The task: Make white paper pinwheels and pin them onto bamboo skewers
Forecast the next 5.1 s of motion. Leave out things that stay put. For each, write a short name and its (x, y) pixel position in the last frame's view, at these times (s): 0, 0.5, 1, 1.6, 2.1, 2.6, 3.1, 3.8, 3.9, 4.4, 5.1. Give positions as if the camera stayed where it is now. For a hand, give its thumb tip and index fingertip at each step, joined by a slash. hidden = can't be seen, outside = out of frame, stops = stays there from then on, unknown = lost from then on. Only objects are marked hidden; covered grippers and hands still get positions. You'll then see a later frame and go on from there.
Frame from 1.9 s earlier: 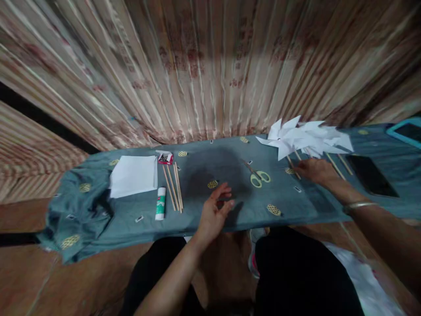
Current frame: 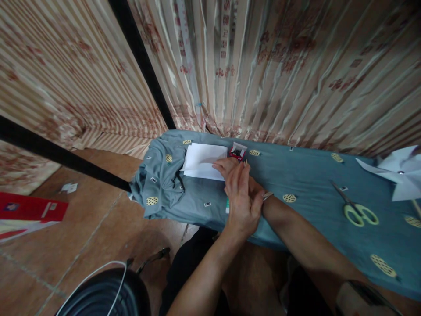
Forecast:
square white paper sheet: (205, 161) (230, 145) (356, 202) (349, 222) (333, 212) (319, 210) (322, 211) (321, 212) (321, 211) (321, 210) (312, 213)
left hand: (264, 191)/(251, 165) (263, 191)/(253, 166) (275, 186)/(279, 183) (285, 218)/(279, 200) (294, 240)/(311, 228) (292, 248)/(300, 226) (286, 231)/(288, 208) (286, 225)/(286, 205) (285, 225)/(286, 206) (284, 223)/(284, 206) (296, 249)/(299, 224)
right hand: (213, 166)/(211, 167) (242, 154)/(242, 164) (328, 223)/(311, 208) (331, 240)/(318, 230) (310, 218)/(312, 197) (304, 219)/(298, 202) (307, 215)/(296, 201) (304, 212)/(292, 199) stops

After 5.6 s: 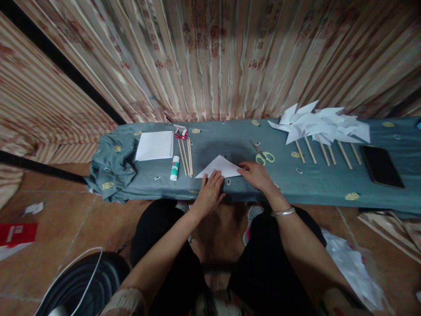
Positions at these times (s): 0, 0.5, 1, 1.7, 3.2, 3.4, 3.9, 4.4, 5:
square white paper sheet: (220, 167) (235, 174) (232, 173) (221, 178) (216, 177) (217, 176) stops
left hand: (222, 193)/(225, 178) (232, 200)/(237, 184) (232, 202)/(237, 185) (229, 204)/(228, 185) (220, 199)/(219, 181) (219, 195)/(217, 177) stops
right hand: (238, 170)/(236, 166) (251, 185)/(245, 179) (242, 178)/(238, 179) (219, 174)/(216, 176) (214, 174)/(212, 174) (215, 174)/(212, 174) (213, 174)/(212, 174) (213, 173)/(212, 173) (223, 170)/(220, 165)

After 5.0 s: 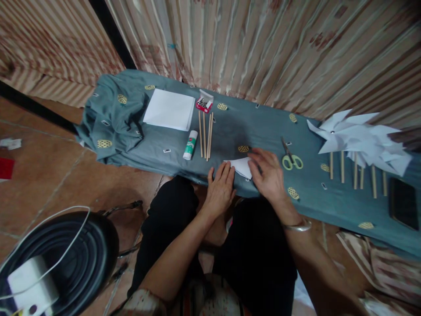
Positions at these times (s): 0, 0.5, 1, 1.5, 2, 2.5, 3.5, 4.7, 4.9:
right hand: (249, 163)/(246, 155) (244, 189)/(239, 177) (242, 192)/(241, 178) (248, 186)/(243, 169) (249, 184)/(248, 167) (250, 183)/(247, 169) (243, 187)/(249, 168) (245, 187)/(248, 171) (246, 186)/(247, 172)

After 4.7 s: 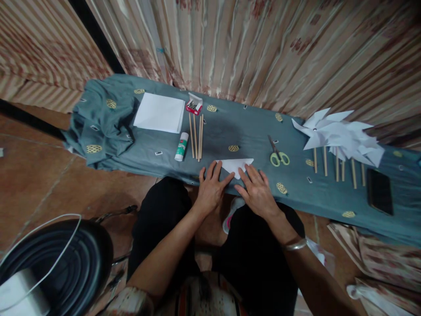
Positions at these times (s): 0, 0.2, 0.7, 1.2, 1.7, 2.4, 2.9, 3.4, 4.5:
square white paper sheet: (236, 166) (236, 165) (235, 166) (233, 165) (254, 134) (257, 145) (248, 150) (239, 144) (238, 138)
left hand: (223, 186)/(234, 174) (223, 186)/(234, 174) (222, 185)/(234, 173) (220, 184)/(221, 163) (222, 140)/(220, 136) (241, 149)/(241, 142) (242, 148)/(237, 147) (238, 144)/(232, 147) (236, 144)/(228, 144)
right hand: (236, 185)/(238, 169) (237, 184)/(237, 170) (236, 178)/(240, 163) (231, 173)/(240, 154) (259, 138)/(253, 136) (261, 140)/(257, 141) (252, 142)/(252, 144) (248, 151)/(245, 145) unknown

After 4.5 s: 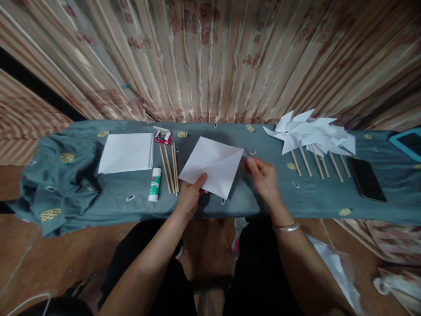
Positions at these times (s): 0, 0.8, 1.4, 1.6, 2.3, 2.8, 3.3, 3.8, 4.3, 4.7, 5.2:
square white paper sheet: (212, 166) (195, 148) (176, 140) (183, 143) (192, 146) stops
green-handled scissors: (251, 159) (254, 168) (224, 187) (216, 192) (217, 189) (216, 188) (217, 189) (216, 189) stops
left hand: (210, 174)/(204, 173) (197, 163)/(188, 152) (183, 155)/(176, 149) (187, 158)/(181, 153) (193, 161)/(184, 150) (193, 162)/(184, 150) (196, 164)/(188, 154) (196, 165)/(189, 157) (195, 164)/(188, 156) (195, 164)/(187, 156) (195, 164)/(188, 159)

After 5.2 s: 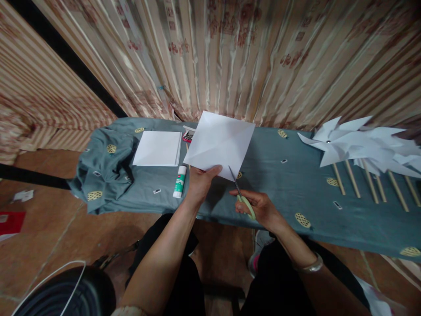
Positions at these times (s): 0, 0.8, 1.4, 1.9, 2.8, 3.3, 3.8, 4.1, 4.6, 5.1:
square white paper sheet: (220, 144) (228, 147) (233, 150) (235, 151) (235, 155) (236, 155) (236, 155) (236, 155) (237, 155) (228, 152)
green-handled scissors: (240, 194) (242, 191) (244, 190) (244, 189) (246, 189) (245, 189) (246, 189) (246, 189) (247, 192) (288, 182)
left hand: (223, 166)/(215, 160) (229, 170)/(221, 163) (232, 173)/(223, 164) (233, 174)/(225, 166) (237, 177)/(228, 169) (236, 177)/(227, 167) (236, 178)/(227, 167) (237, 178)/(227, 167) (236, 177)/(227, 168) (226, 175)/(220, 165)
right hand: (233, 206)/(227, 197) (234, 204)/(229, 194) (234, 203)/(231, 196) (235, 202)/(233, 196) (236, 200)/(239, 199) (236, 200)/(238, 199) (237, 198)/(240, 201) (237, 199)/(239, 200) (236, 200)/(235, 201) (282, 186)/(269, 184)

